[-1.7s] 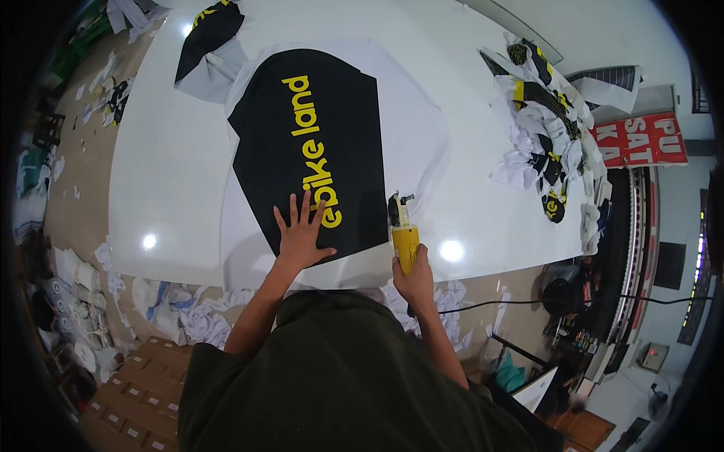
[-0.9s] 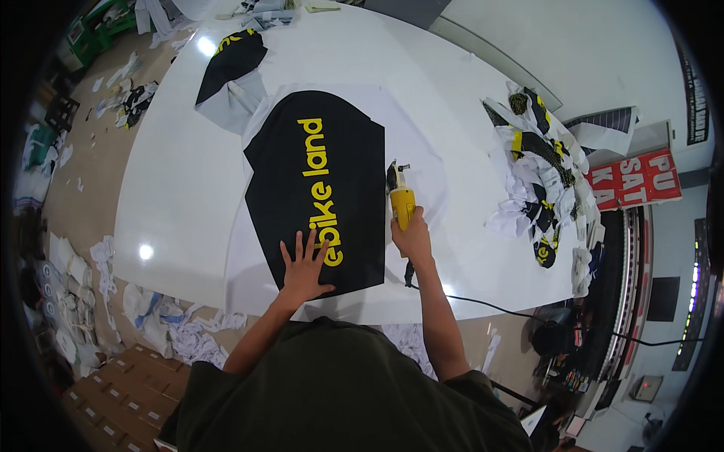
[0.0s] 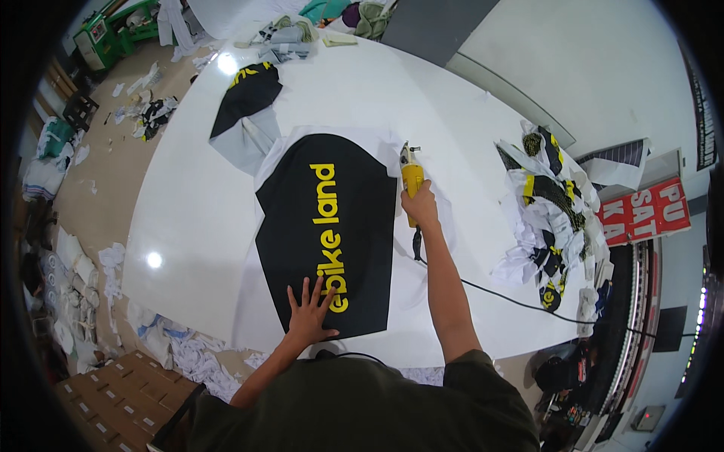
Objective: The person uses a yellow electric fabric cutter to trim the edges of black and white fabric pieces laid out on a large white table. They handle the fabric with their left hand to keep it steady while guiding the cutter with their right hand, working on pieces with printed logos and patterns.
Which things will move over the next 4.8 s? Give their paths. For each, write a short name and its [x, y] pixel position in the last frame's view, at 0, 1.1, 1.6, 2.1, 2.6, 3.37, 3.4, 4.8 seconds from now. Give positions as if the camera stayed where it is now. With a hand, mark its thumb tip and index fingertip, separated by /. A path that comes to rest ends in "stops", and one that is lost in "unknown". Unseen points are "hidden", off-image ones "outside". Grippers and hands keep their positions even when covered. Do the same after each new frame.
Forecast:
yellow electric fabric cutter: [412, 175] [494, 350] [494, 337] [472, 317] [437, 325] [440, 284] [440, 284] [435, 226]
black fabric panel with yellow logo: [329, 235] [373, 258] [404, 232] [385, 198] [340, 241] hidden hidden [336, 244]
left hand: [336, 336]/[334, 289] [422, 281]/[426, 251] [429, 198]/[420, 173] [381, 259]/[353, 225] [329, 317]/[291, 275] unknown
right hand: [404, 191]/[423, 187] [484, 361]/[495, 358] [485, 349]/[494, 345] [463, 333]/[475, 325] [434, 346]/[449, 334] [439, 306]/[453, 291] [439, 306]/[453, 291] [434, 247]/[448, 234]

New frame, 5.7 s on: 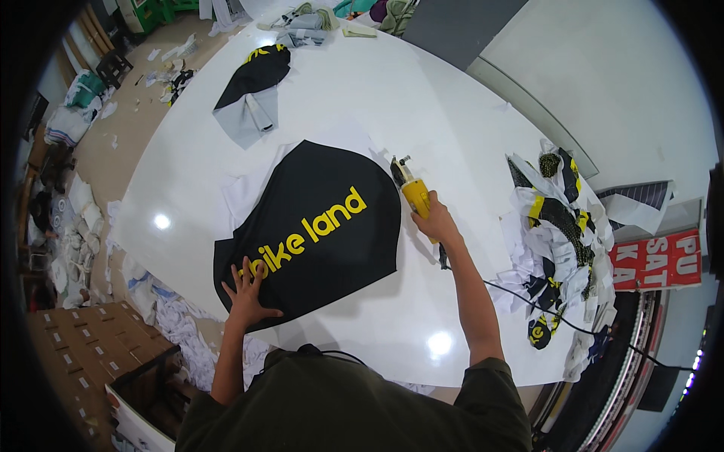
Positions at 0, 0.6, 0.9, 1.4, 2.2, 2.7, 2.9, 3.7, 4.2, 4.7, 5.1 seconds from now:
yellow electric fabric cutter: [414, 192] [441, 238] [455, 298] [419, 337] [397, 330] [403, 305] [405, 296] [402, 254] [391, 238] [376, 217] [363, 195]
black fabric panel with yellow logo: [312, 232] [298, 236] [292, 238] [295, 273] [293, 273] stops
left hand: [280, 320]/[260, 263] [300, 279]/[284, 232] [360, 280]/[346, 232] [336, 334]/[331, 280] unknown
right hand: [414, 215]/[429, 198] [430, 254]/[446, 249] [444, 310]/[458, 305] [413, 359]/[434, 345] [386, 351]/[407, 341] [394, 325]/[415, 316] [398, 318]/[419, 307] [404, 277]/[419, 259] [395, 262]/[409, 243] [379, 242]/[393, 223] [363, 218]/[381, 200]

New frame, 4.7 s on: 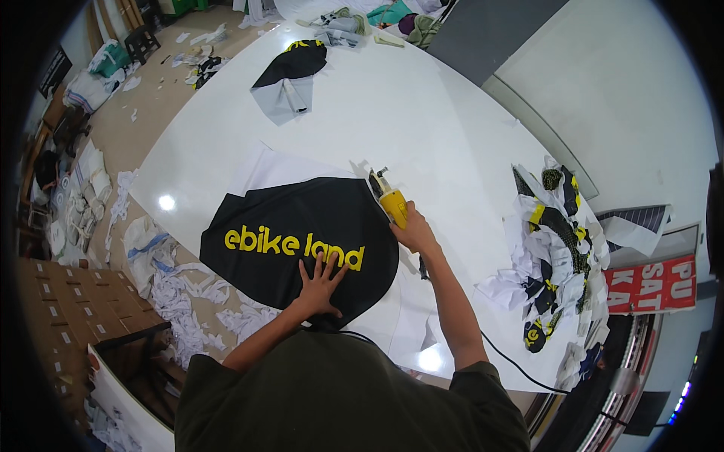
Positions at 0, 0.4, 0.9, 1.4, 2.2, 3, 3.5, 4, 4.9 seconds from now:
yellow electric fabric cutter: [391, 202] [382, 182] [453, 224] [489, 317] [444, 293] [386, 306] [371, 310] [361, 307] [360, 309]
black fabric panel with yellow logo: [302, 247] [301, 247] [304, 252] [394, 263] [376, 164] [322, 190] [315, 191] [315, 189] [310, 195]
right hand: [393, 225]/[407, 210] [380, 202]/[397, 189] [445, 233]/[453, 234] [478, 323]/[485, 324] [431, 305]/[442, 302] [371, 323]/[393, 317] [355, 327]/[378, 322] [345, 323]/[367, 322] [346, 325]/[365, 322]

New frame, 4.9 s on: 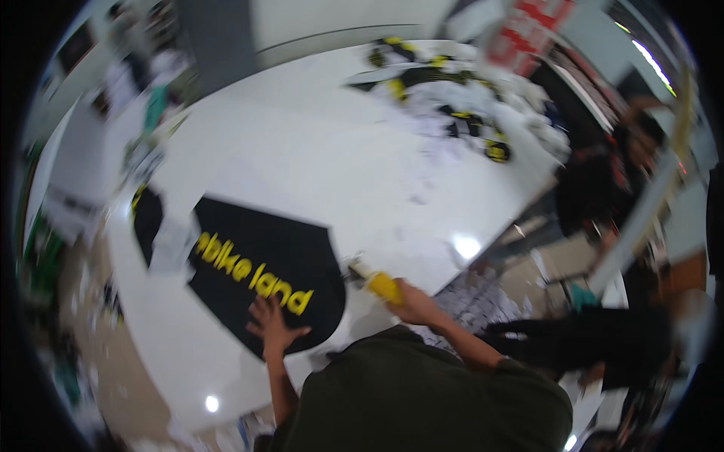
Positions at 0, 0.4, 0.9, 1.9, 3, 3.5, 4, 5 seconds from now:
yellow electric fabric cutter: [381, 285] [343, 287] [353, 224] [347, 268] [283, 262] [256, 249] [232, 226] [218, 188]
black fabric panel with yellow logo: [262, 272] [262, 274] [263, 277] hidden [259, 289] stops
right hand: [389, 304]/[395, 287] [387, 300]/[393, 276] [379, 260]/[390, 241] [397, 298]/[400, 278] [354, 271]/[356, 247] [323, 247]/[325, 227] [289, 225]/[293, 206] [249, 191]/[256, 175]

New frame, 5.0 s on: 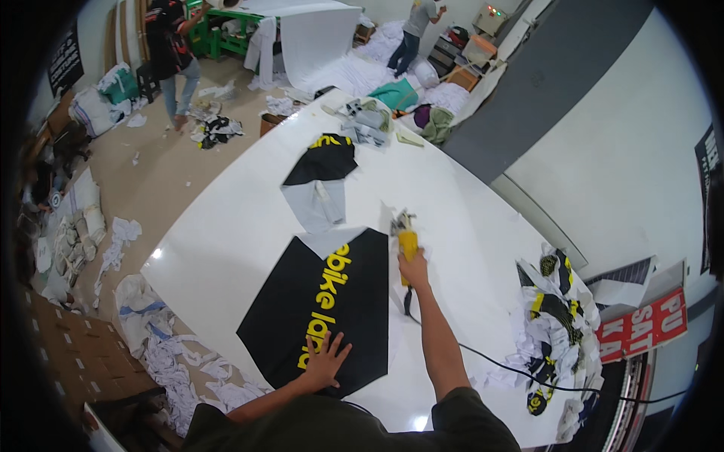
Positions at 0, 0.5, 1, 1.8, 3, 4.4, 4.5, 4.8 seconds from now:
yellow electric fabric cutter: [407, 243] [450, 360] [438, 417] [483, 427] stops
black fabric panel with yellow logo: [322, 308] [343, 343] [322, 240] [345, 194] stops
black fabric panel with yellow logo: hidden hidden hidden hidden [618, 339] [541, 313] [543, 311] [509, 309]
left hand: [337, 387]/[351, 347] [337, 353]/[334, 332] [346, 255]/[346, 225] [397, 414]/[398, 412] [439, 348]/[438, 336] [490, 302]/[495, 294] [489, 298]/[495, 289] [464, 233]/[470, 220]
right hand: [401, 254]/[415, 251] [440, 368]/[449, 366] [428, 423]/[434, 423] [478, 427]/[471, 431] [640, 314]/[637, 310] [624, 291]/[611, 295] [627, 300]/[613, 300] [574, 299]/[570, 303]

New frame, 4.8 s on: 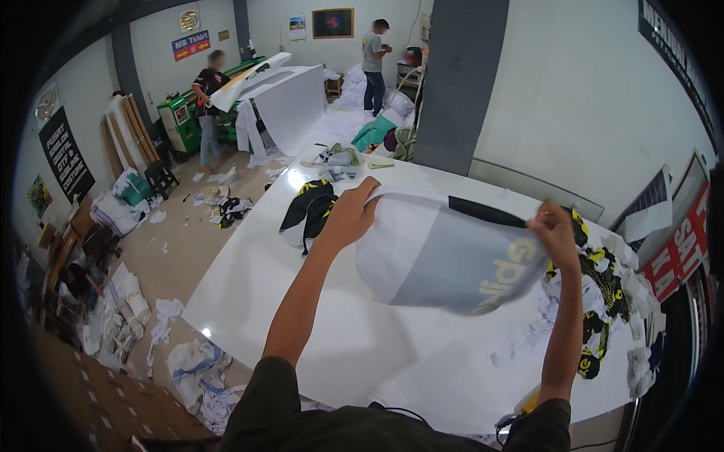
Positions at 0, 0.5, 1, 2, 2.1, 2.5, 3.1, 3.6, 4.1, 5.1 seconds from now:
yellow electric fabric cutter: [528, 403] [528, 403] [528, 403] [548, 391] [547, 391] [536, 400] [469, 379] [464, 377] [463, 368] [468, 325]
black fabric panel with yellow logo: [452, 251] [433, 229] [423, 273] [417, 285] [414, 286] [389, 316] [376, 328] stops
left hand: [378, 200]/[379, 189] [354, 167]/[359, 158] [338, 322]/[345, 308] [417, 338]/[403, 313] [420, 346]/[404, 316] [346, 381]/[344, 333] [357, 388]/[346, 340] unknown
right hand: [529, 222]/[533, 229] [526, 213]/[532, 208] [471, 347]/[470, 333] [544, 391]/[543, 401] [543, 390]/[539, 399] [535, 403]/[529, 403] [467, 395]/[482, 386] [461, 393]/[477, 383] [457, 384]/[473, 377] [463, 340]/[478, 334]

